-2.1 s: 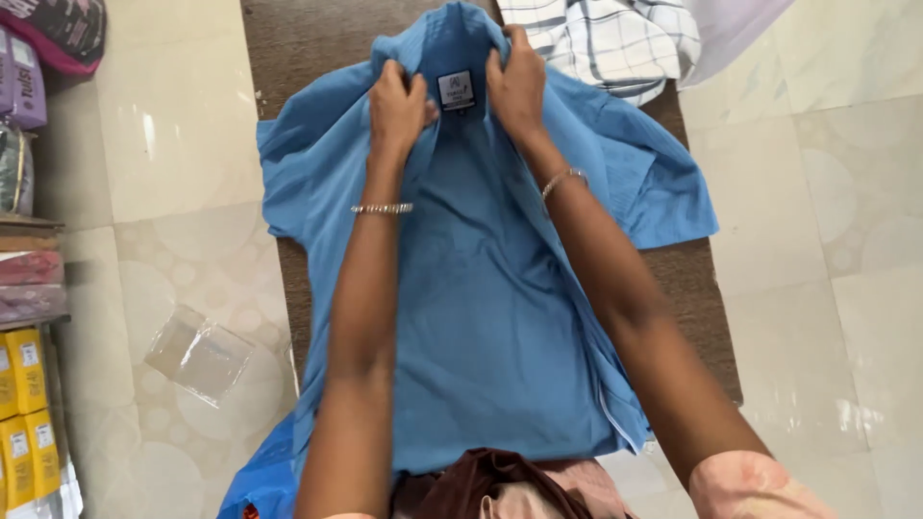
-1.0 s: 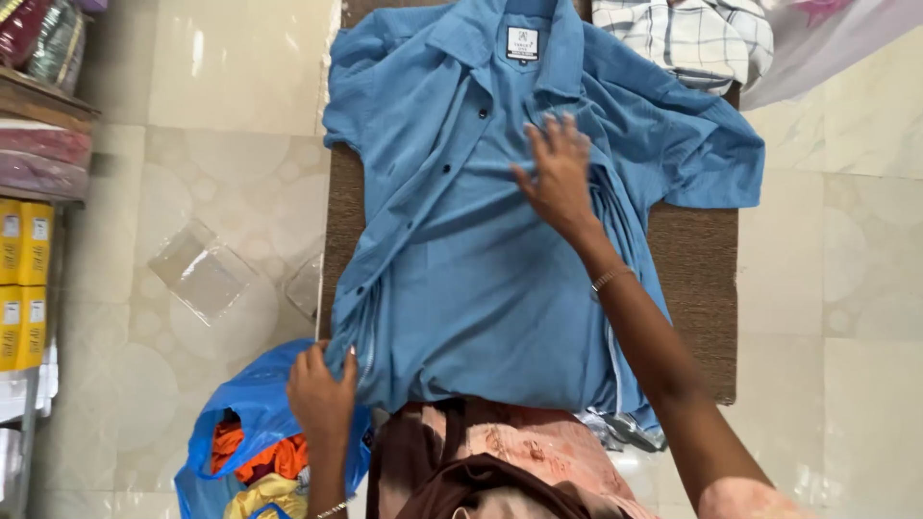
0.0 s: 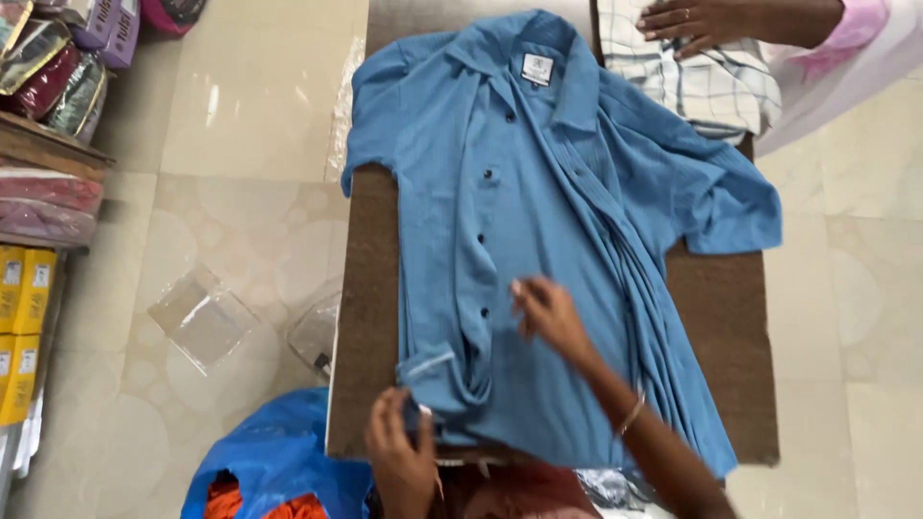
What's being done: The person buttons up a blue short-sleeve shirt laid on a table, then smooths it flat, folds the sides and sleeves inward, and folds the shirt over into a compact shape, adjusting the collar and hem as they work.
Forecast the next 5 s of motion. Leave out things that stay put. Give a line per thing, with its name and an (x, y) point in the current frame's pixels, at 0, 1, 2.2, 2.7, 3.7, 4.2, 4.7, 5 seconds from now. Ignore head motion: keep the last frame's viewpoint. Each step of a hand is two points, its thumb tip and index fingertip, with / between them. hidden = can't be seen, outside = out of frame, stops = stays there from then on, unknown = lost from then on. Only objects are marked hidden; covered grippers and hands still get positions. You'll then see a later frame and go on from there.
blue short-sleeve shirt: (534, 252) (541, 228) (550, 238) (538, 254) (511, 266) (537, 262) (540, 239) (548, 235)
left hand: (436, 415)/(410, 389) (444, 366)/(427, 328) (480, 459)/(482, 427) (453, 376)/(446, 356) (476, 463)/(487, 435) (505, 465)/(520, 424) (401, 371)/(379, 339) (422, 387)/(417, 368)
right hand: (515, 290)/(511, 292) (474, 337)/(470, 325) (556, 225)/(565, 218) (533, 233)/(545, 217) (501, 140)/(505, 138) (531, 316)/(537, 305) (517, 377)/(514, 378) (554, 359)/(544, 356)

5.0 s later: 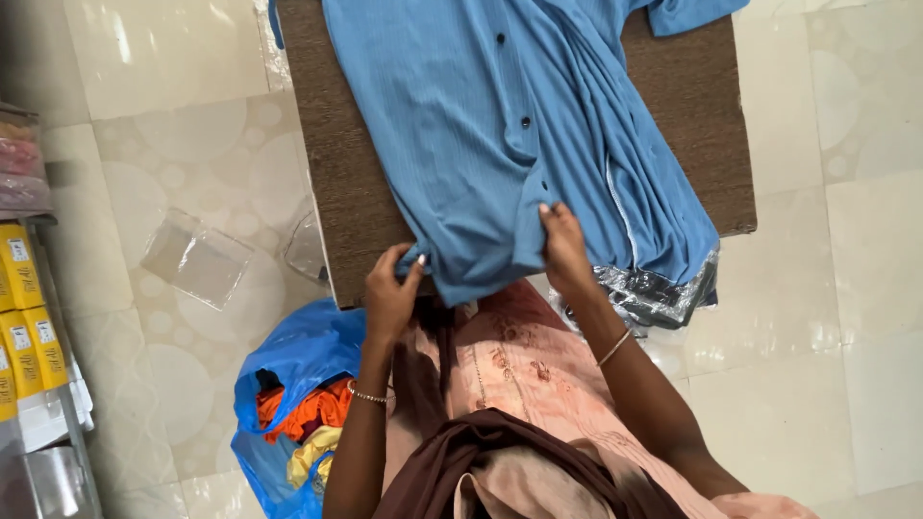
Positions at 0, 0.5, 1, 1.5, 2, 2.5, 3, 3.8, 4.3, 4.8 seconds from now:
blue short-sleeve shirt: (512, 72) (512, 69) (502, 80) (498, 89) (479, 121) (468, 137) (467, 139) (442, 173) (453, 110) (474, 85)
left hand: (419, 261)/(409, 246) (396, 294)/(401, 276) (397, 303)/(377, 285) (350, 331)/(346, 323) (477, 87)/(472, 74) outside outside outside outside outside
right hand: (542, 205)/(532, 206) (561, 181)/(550, 182) (528, 242)/(531, 234) (514, 270)/(530, 247) (664, 58)/(671, 60) (696, 58)/(699, 59) outside (633, 109)/(654, 90) (607, 252)/(644, 232) (638, 269)/(685, 256)

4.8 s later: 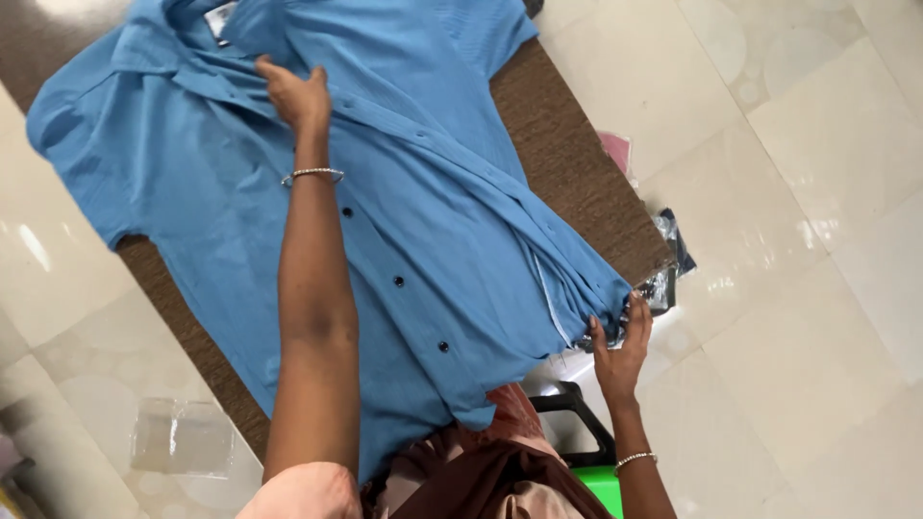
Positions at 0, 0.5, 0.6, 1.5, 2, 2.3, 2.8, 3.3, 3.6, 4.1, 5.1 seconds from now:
blue short-sleeve shirt: (361, 202) (368, 223) (366, 227) (376, 232) (383, 226) (381, 226) (404, 237) (393, 215) (375, 223) (360, 249) (383, 266)
left hand: (322, 67)/(267, 56) (230, 26)/(219, 24) (209, 51)/(212, 49) (228, 79)/(178, 61) (255, 102)/(185, 97) (262, 108)/(177, 86) (261, 126)/(184, 103) (373, 358)/(312, 320) (356, 377)/(283, 342) (369, 469)/(330, 464) (281, 458)/(251, 466)
right hand: (592, 319)/(630, 291) (674, 378)/(678, 366) (597, 436)/(594, 421) (465, 162)/(478, 117) (347, 43)/(374, 15) (351, 56)/outside (367, 49)/outside (484, 262)/(477, 200) (482, 272)/(469, 198) (573, 317)/(570, 271) (585, 245)/(621, 214)

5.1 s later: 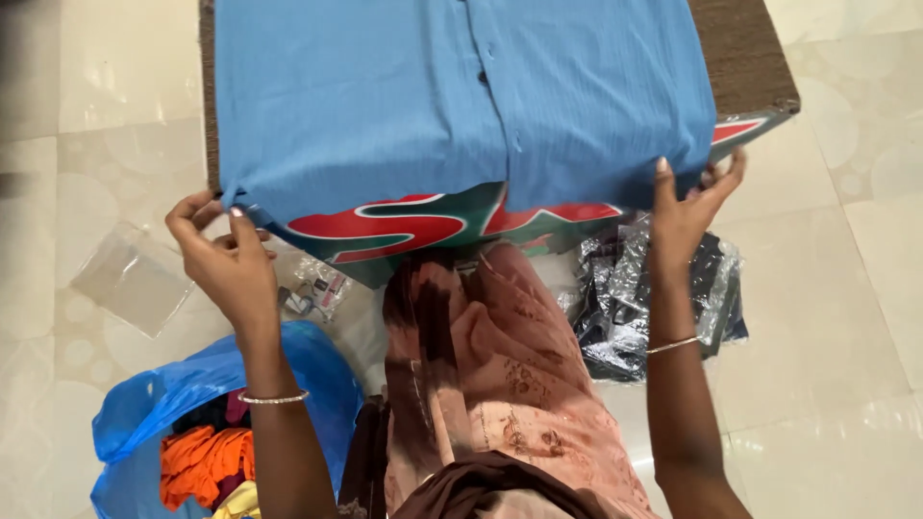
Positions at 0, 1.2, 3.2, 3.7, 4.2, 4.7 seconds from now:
blue short-sleeve shirt: (461, 29) (465, 46) (470, 71) (454, 63) (454, 59) outside
left hand: (240, 212)/(207, 194) (430, 207)/(441, 185) (428, 265)/(404, 208) (440, 229)/(436, 193) (468, 253)/(477, 224) (315, 129)/(264, 71)
right hand: (663, 160)/(715, 145) (503, 80)/(519, 75) unknown

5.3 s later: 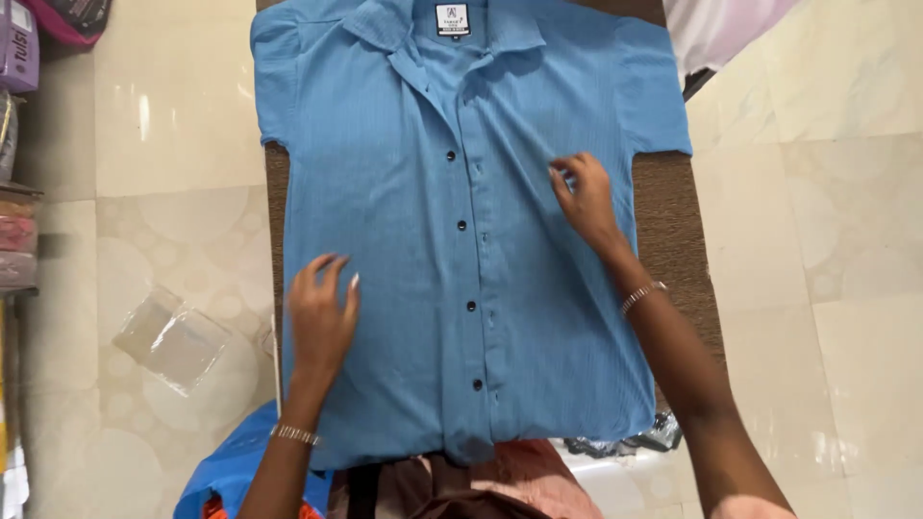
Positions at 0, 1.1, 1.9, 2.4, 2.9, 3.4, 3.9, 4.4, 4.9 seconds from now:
blue short-sleeve shirt: (466, 226) (482, 264) (479, 258) (474, 254) (468, 253) stops
left hand: (359, 283)/(346, 260) (464, 175)/(439, 139) (470, 188)/(459, 182) (464, 183)/(455, 184) (462, 181)/(456, 184) (461, 183)/(460, 188) stops
right hand: (547, 175)/(553, 160) (475, 91)/(486, 97) (481, 193)/(490, 195) (484, 189)/(491, 188) (484, 183)/(481, 186) (482, 188)/(482, 188) (487, 188)/(486, 186) (472, 190)/(476, 190) (487, 190)/(484, 185)

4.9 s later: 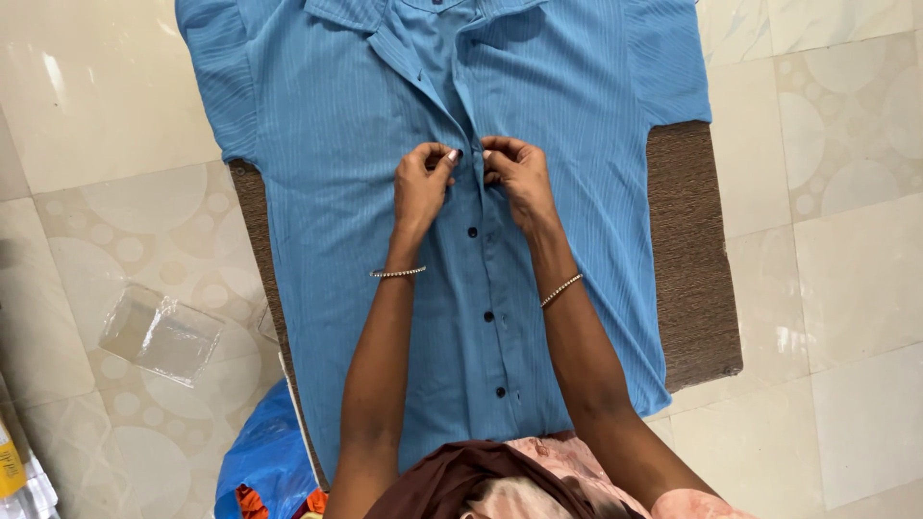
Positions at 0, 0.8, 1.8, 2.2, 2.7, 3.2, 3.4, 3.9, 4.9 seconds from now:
blue short-sleeve shirt: (472, 232) (474, 234) (480, 218) (477, 216) (458, 217) (458, 217) (458, 217) (458, 217) (465, 239)
left hand: (454, 150)/(452, 154) (453, 156)/(454, 158) (451, 134)/(445, 141) (446, 139)/(431, 129) (396, 177)/(369, 143) (342, 223)/(275, 204) (385, 241)/(314, 214) (402, 245)/(333, 212) (455, 216)/(445, 210)
right hand: (485, 150)/(479, 143) (476, 149)/(470, 142) (463, 146)/(466, 144) (461, 140)/(459, 141) (513, 132)/(534, 101) (514, 111)/(556, 65) (447, 98)/(448, 46) (468, 139)/(488, 80) (467, 216)/(474, 212)

